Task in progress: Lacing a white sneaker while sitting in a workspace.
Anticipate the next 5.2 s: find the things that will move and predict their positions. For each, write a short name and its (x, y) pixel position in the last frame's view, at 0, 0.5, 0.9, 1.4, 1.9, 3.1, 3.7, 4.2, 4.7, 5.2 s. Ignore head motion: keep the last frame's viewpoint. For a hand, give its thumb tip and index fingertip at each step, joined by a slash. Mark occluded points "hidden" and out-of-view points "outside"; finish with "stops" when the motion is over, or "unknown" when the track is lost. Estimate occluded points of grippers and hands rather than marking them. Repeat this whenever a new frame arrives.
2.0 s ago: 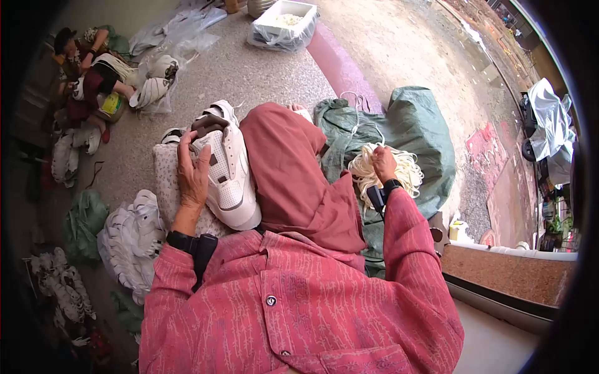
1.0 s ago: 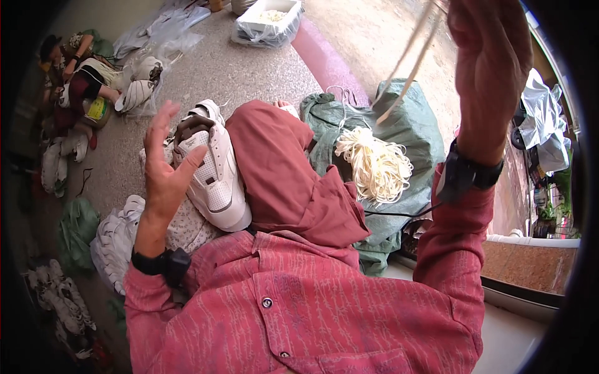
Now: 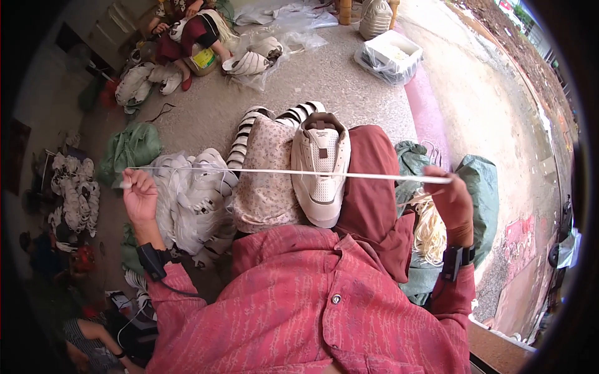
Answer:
white shoelace: (285, 172) (311, 199) (319, 215) (319, 214) (319, 219) (304, 218) (310, 220) (309, 219) (313, 219) (314, 219)
left hand: (123, 172)/(127, 173) (133, 195)/(137, 189) (150, 157)/(154, 151) (324, 128)/(312, 112) (316, 127)/(306, 117) (234, 128)/(243, 130) (319, 178)/(318, 173) (317, 180)/(320, 173) (315, 181)/(314, 170) (315, 178)/(314, 170)
right hand: (452, 170)/(446, 192) (496, 191)/(491, 184) (501, 183)/(500, 176) (356, 131)/(352, 132) (355, 140)/(355, 135) (353, 199)/(352, 196) (340, 183)/(340, 175) (341, 186)/(338, 178) (341, 181)/(340, 174) (329, 179)/(326, 173)

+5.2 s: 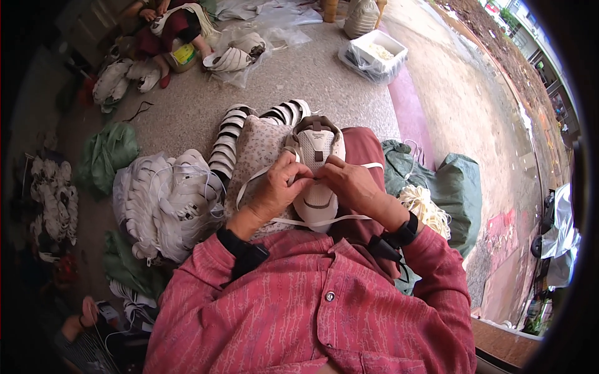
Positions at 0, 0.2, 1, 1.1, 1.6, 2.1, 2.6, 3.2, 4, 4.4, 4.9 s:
white shoelace: (309, 224) (310, 224) (320, 178) (323, 178) (322, 177) (322, 177) (325, 179) (327, 179) (336, 192) (319, 171) (303, 180)
left hand: (309, 181)/(308, 173) (285, 181)/(281, 178) (197, 149)/(205, 137) (192, 156)/(197, 143) (118, 230)/(118, 231) (120, 198)/(120, 188) (318, 170)/(324, 165) (323, 179)/(323, 172) (326, 170)/(326, 163) (312, 163)/(312, 160) (290, 166)/(290, 160)
right hand: (323, 183)/(320, 176) (335, 184)/(335, 177) (509, 219)/(506, 218) (511, 222)/(511, 214) (485, 228)/(483, 216) (469, 212)/(467, 209) (346, 180)/(344, 176) (332, 182)/(334, 177) (337, 181)/(336, 166) (321, 175)/(322, 165) (318, 176)/(318, 174)

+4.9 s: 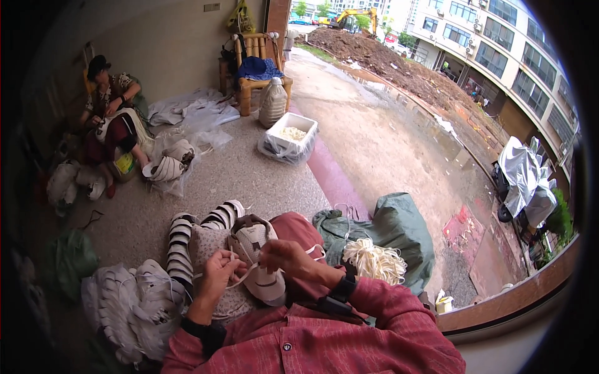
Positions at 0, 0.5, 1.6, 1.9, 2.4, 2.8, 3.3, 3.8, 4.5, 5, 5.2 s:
white shoelace: (251, 268) (265, 263) (263, 263) (268, 262) (272, 262) (279, 272) (252, 276) (269, 259) (259, 264) (268, 262) (267, 262)
left hand: (237, 260)/(236, 255) (244, 264)/(250, 271) (252, 271)/(248, 275) (251, 267)/(247, 273) (253, 269)/(250, 255) (251, 273)/(247, 259) (249, 270)/(246, 260) (259, 261)/(254, 253) (239, 244)/(246, 245) (253, 237)/(257, 234) (253, 240)/(258, 236)
right hand: (261, 262)/(260, 260) (271, 243)/(271, 243) (268, 252)/(270, 246) (268, 252)/(270, 247) (269, 252)/(264, 245) (258, 261)/(251, 261) (257, 264)/(258, 269) (290, 207)/(285, 210) (255, 233)/(247, 223) (259, 235)/(255, 232) (258, 239)/(255, 235)

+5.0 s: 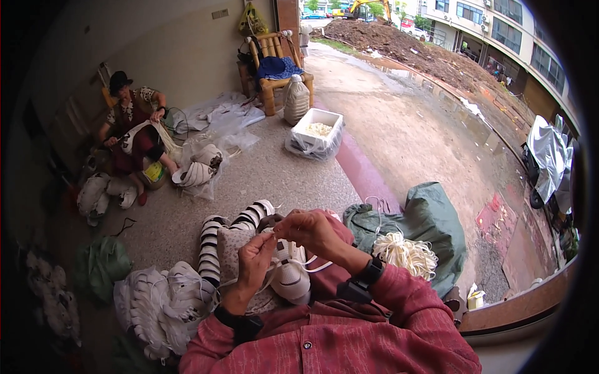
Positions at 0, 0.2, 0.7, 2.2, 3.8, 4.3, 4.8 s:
white shoelace: (290, 261) (290, 261) (286, 261) (293, 259) (290, 253) (304, 245) (406, 222)
left hand: (275, 237)/(279, 233) (275, 239)/(281, 235) (275, 250)/(281, 245) (304, 297)/(309, 279) (213, 231)/(223, 234) (220, 208)/(242, 207) (385, 274)/(374, 292)
right hand: (280, 235)/(277, 232) (280, 238)/(277, 235) (273, 245)/(274, 243) (335, 133)/(318, 129) (474, 74)/(470, 69) (488, 93)/(483, 89) unknown

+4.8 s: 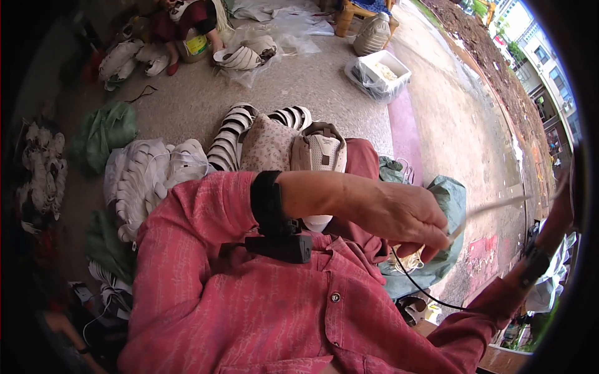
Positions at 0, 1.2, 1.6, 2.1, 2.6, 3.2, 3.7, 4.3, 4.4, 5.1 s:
white shoelace: (487, 208) (320, 172) (318, 177) (337, 183) (329, 182) (331, 186) (337, 187) (308, 157) (307, 153) (324, 168)
white sneaker: (319, 165) (319, 165) (319, 165) (319, 165) (325, 178) stops
left hand: (447, 246)/(420, 258) (128, 99)/(139, 102) (179, 156)/(182, 167) (326, 165)/(327, 160) (324, 172)/(326, 168) (324, 174)/(326, 170) (325, 173)/(327, 169) (151, 26)/(148, 26) (172, 48)/(171, 40) (318, 173)/(317, 166)

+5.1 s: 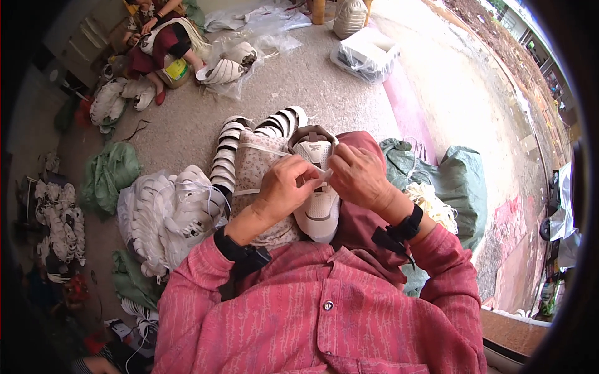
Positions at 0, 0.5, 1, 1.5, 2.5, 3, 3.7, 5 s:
white shoelace: (320, 174) (316, 180) (309, 176) (318, 178) (294, 188) (309, 180) (294, 167) (316, 174)
white sneaker: (316, 185) (313, 184) (314, 184) (313, 186) (307, 184) (308, 185) (309, 181) (305, 173)
left hand: (315, 181)/(311, 173) (298, 164)/(291, 163) (299, 193)/(287, 194) (309, 172)/(313, 155) (293, 195)/(293, 197) (316, 180)/(328, 195) (284, 160)/(294, 164) (148, 206)/(149, 205)
right hand: (333, 175)/(334, 166) (348, 187)/(334, 179) (334, 176)/(338, 171) (338, 187)/(338, 178) (325, 181)/(325, 171) (320, 175)/(315, 166) (321, 177)/(319, 174) (467, 211)/(468, 210)

